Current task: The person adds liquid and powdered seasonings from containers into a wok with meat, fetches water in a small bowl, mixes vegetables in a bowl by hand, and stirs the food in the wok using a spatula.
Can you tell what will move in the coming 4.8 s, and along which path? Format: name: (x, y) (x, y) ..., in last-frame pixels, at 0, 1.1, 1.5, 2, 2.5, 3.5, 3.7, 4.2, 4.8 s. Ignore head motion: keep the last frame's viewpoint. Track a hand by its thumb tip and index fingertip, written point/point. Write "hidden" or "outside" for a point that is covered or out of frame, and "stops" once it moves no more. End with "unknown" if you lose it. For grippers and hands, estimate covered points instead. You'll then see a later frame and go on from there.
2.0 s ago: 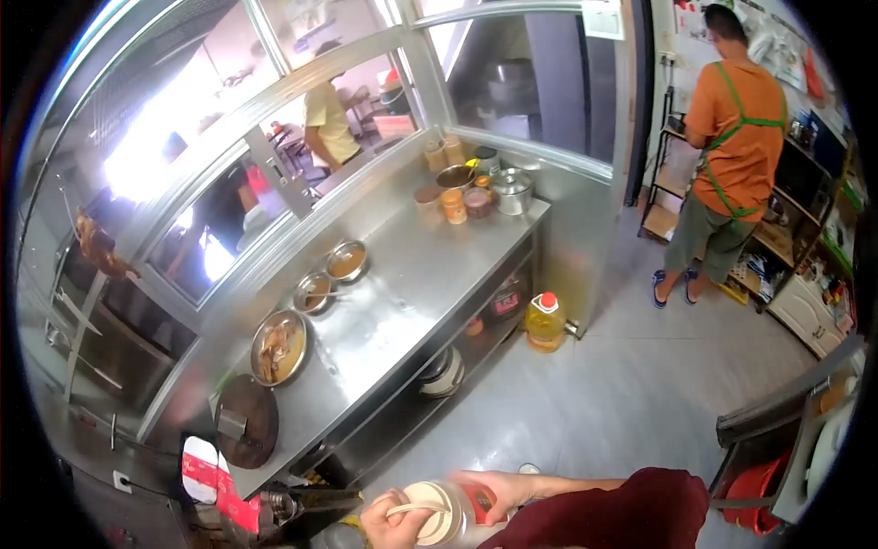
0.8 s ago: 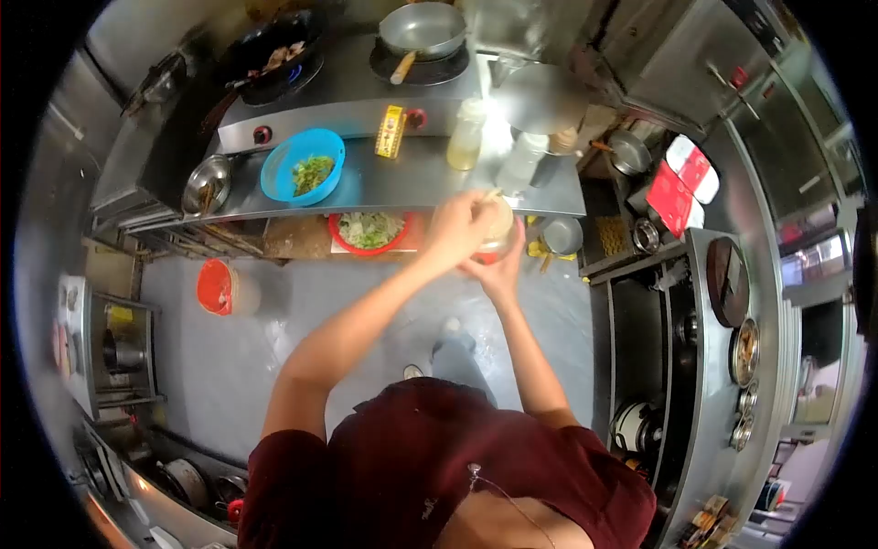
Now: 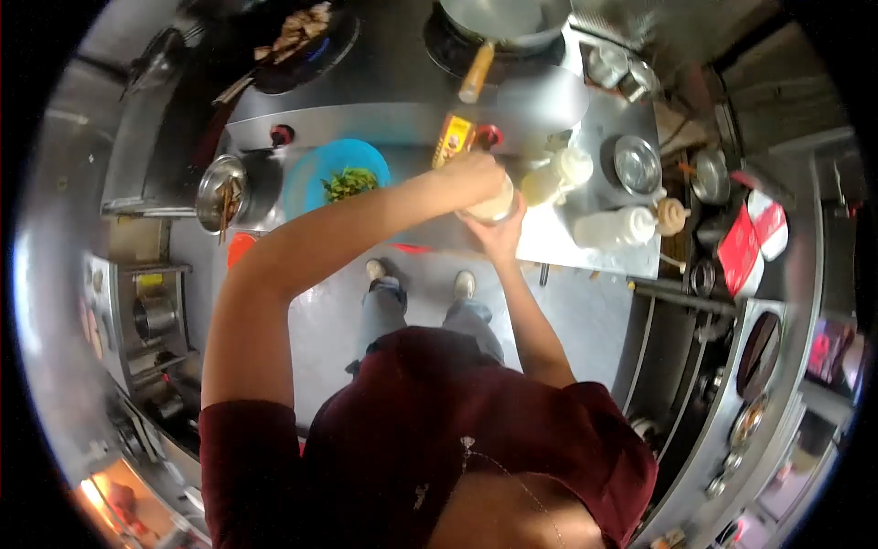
cream jar lid with handle: (491, 195) (364, 183) (382, 186) (373, 188) (322, 194) (293, 166) (359, 146) (512, 200) (508, 180)
small seasoning spoon: hidden hidden hidden (501, 189) (353, 30) outside (477, 167) hidden hidden
left hand: (488, 187)/(482, 176) (347, 180)/(362, 176) (364, 186)/(379, 181) (356, 189)/(371, 183) (304, 200)/(320, 192) (275, 150)/(294, 142) (347, 124)/(365, 113) (518, 185)/(529, 171) (521, 186)/(521, 167)
right hand: (469, 216)/(517, 189) (495, 184)/(495, 184) (493, 189)/(494, 190) (528, 202)/(524, 200) (400, 30)/(397, 38) outside/(373, 3) (504, 156)/(502, 156) (691, 292)/(688, 284) (718, 270)/(716, 264)

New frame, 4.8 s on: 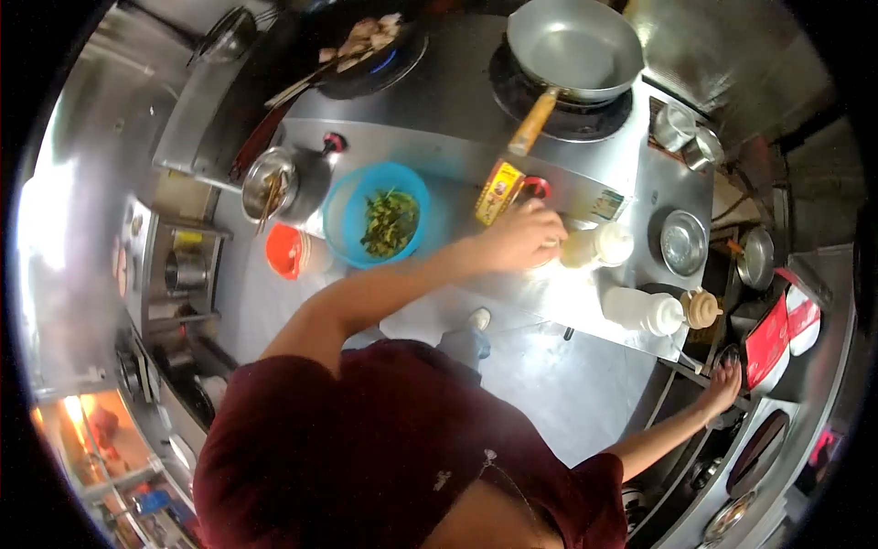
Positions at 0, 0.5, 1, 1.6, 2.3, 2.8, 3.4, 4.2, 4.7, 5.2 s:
clear seasoning jar with red label: hidden hidden (523, 280) (574, 257) stops
cream jar lid with handle: (543, 247) (527, 257) (537, 269) (587, 258) stops
dark sauce squeeze bottle: hidden hidden hidden hidden outside outside outside hidden outside (462, 43)
left hand: (555, 256)/(560, 236) (530, 277)/(557, 247) (542, 282)/(565, 255) (592, 278)/(598, 231) (595, 417)/(589, 407) (663, 512)/(664, 505) (593, 546)/(592, 544) (458, 531)/(454, 527) (395, 494)/(395, 489) (325, 419)/(329, 423)
right hand: (737, 370)/(738, 362) (623, 408)/(629, 402) (511, 278)/(560, 270) (516, 458)/(524, 463) outside outside outside unknown

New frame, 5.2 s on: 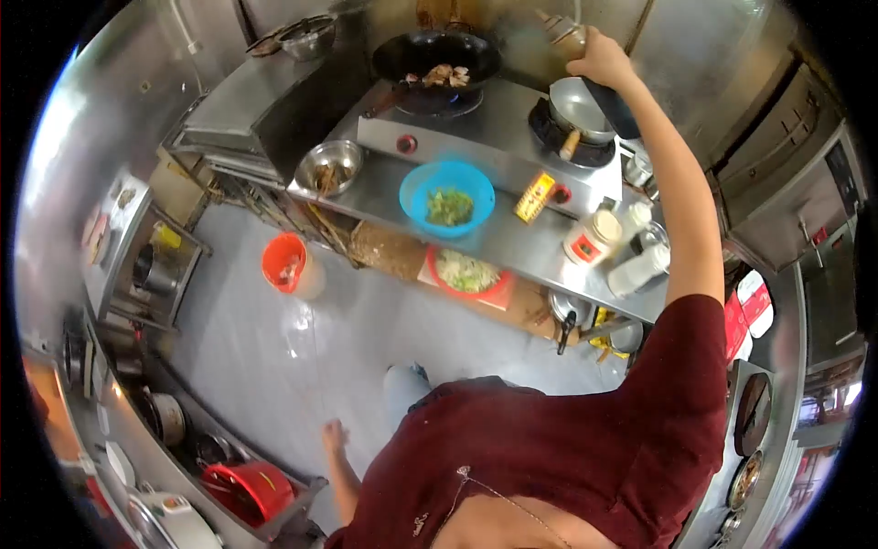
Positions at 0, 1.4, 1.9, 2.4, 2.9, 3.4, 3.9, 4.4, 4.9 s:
dark sauce squeeze bottle: (601, 75) (526, 128) (549, 230) (543, 231) stops
metal spatula: hidden (411, 86) (411, 86) (418, 78) (448, 40) (442, 41) (454, 68) (442, 74) (444, 77)
left hand: (336, 418)/(339, 424) (353, 177)/(357, 188) (413, 144)/(409, 150) (341, 118)/(349, 123) (284, 113)/(289, 116) (280, 124)/(286, 126) (285, 116)/(292, 120) stops
right hand: (573, 64)/(587, 38) (507, 96)/(537, 90) (536, 207)/(570, 211) (402, 70)/(425, 69) (456, 27)/(461, 26) (448, 43)/(453, 44) (461, 70)/(470, 71) (446, 76)/(454, 78) (448, 74)/(456, 75)

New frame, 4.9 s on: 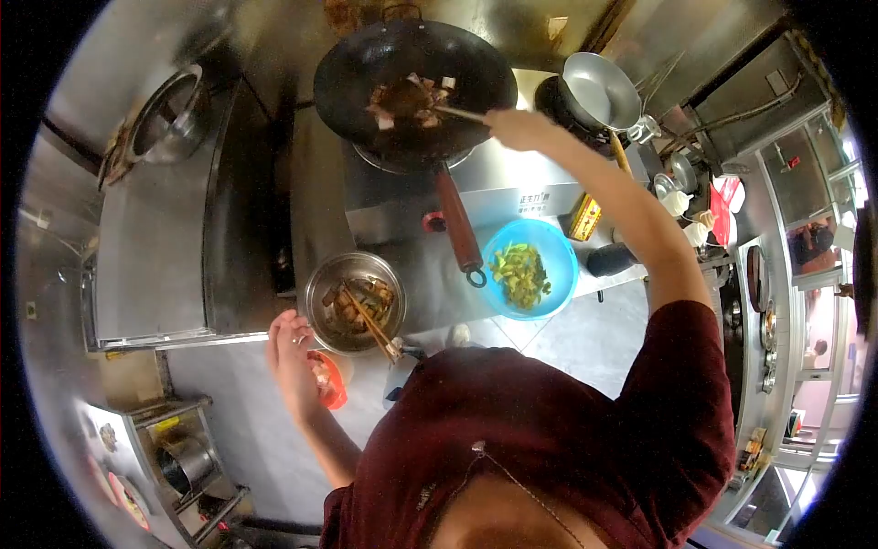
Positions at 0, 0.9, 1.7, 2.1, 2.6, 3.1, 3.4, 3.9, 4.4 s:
metal spatula: (458, 113) (469, 85) (453, 66) (446, 98) (445, 103) (434, 117) (448, 65) (448, 75) (427, 81)
left hand: (286, 320)/(295, 313) (293, 332)/(299, 325) (289, 374)/(295, 366) (250, 375)/(258, 369) (243, 379)/(252, 374) (246, 379)/(254, 374) (246, 382)/(253, 375) (246, 385)/(253, 376) (255, 382)/(260, 372)
right hand: (494, 122)/(497, 116) (510, 92)/(519, 86) (511, 68)/(514, 66) (475, 109)/(493, 105) (480, 116)/(493, 110) (473, 126)/(494, 128) (503, 77)/(509, 74) (486, 90)/(494, 83) (491, 105)/(464, 86)

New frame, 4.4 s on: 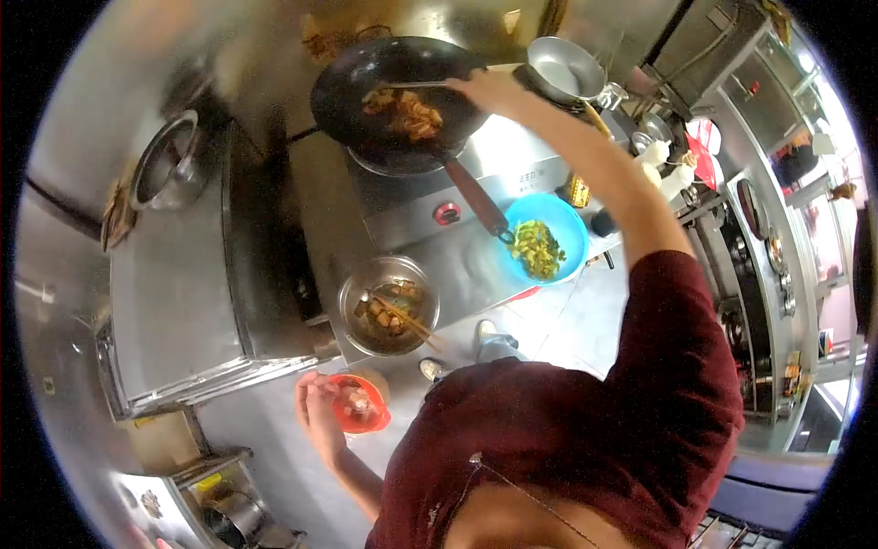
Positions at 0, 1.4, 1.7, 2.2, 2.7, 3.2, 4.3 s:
metal spatula: (418, 85) (498, 137) stops
small steel bowl: hidden (645, 149) (645, 149) (645, 147) (666, 134) (673, 88) (461, 64)
left hand: (312, 385)/(315, 376) (453, 325)/(453, 323) (477, 340)/(480, 343) (515, 323)/(504, 331) (526, 332)/(516, 336) (510, 348)/(504, 351) (466, 443)/(464, 440)
right hand: (480, 94)/(452, 83) (729, 149)/(726, 151) (672, 164)/(667, 163) (660, 158)/(657, 148) (679, 144)/(676, 136) (690, 101)/(686, 92) (489, 57)/(477, 47)

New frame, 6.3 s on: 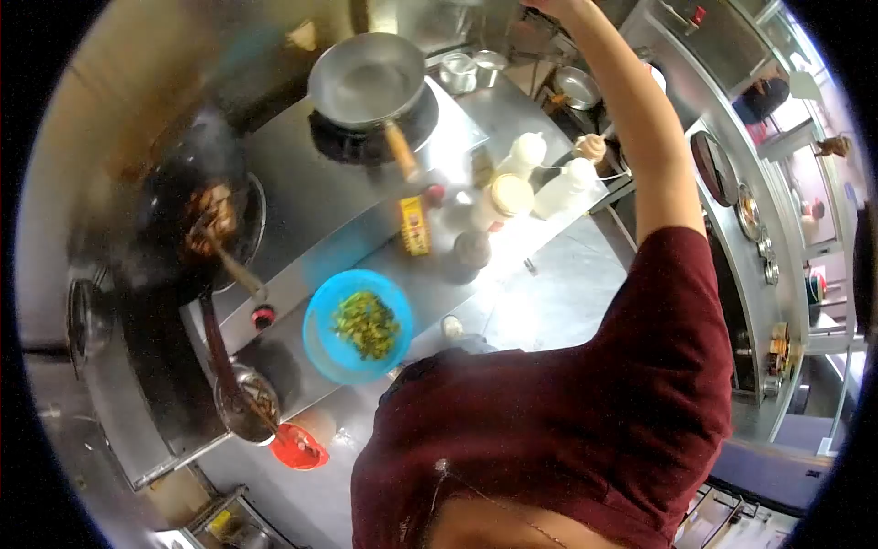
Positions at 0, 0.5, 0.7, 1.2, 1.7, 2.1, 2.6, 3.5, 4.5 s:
metal spatula: (233, 264) (233, 264) (233, 264) (233, 264) (201, 234) (201, 244) (201, 225) (208, 265) (208, 253)
small steel bowl: hidden (558, 138) (528, 128) stops
left hand: (358, 446)/(361, 446) (357, 464)/(360, 463) (344, 458)/(347, 456) (250, 455)/(250, 449) (278, 472)/(284, 470) (313, 475)/(317, 472) (326, 478)/(331, 473) (303, 483)/(308, 478) (316, 479)/(320, 474)
right hand: outside (582, 136)/(574, 137) (580, 132)/(579, 132) (258, 221)/(261, 190) (223, 232)/(236, 224) (230, 255)/(235, 237) (228, 233)/(231, 215) (246, 294)/(236, 262) (245, 272)/(236, 246)

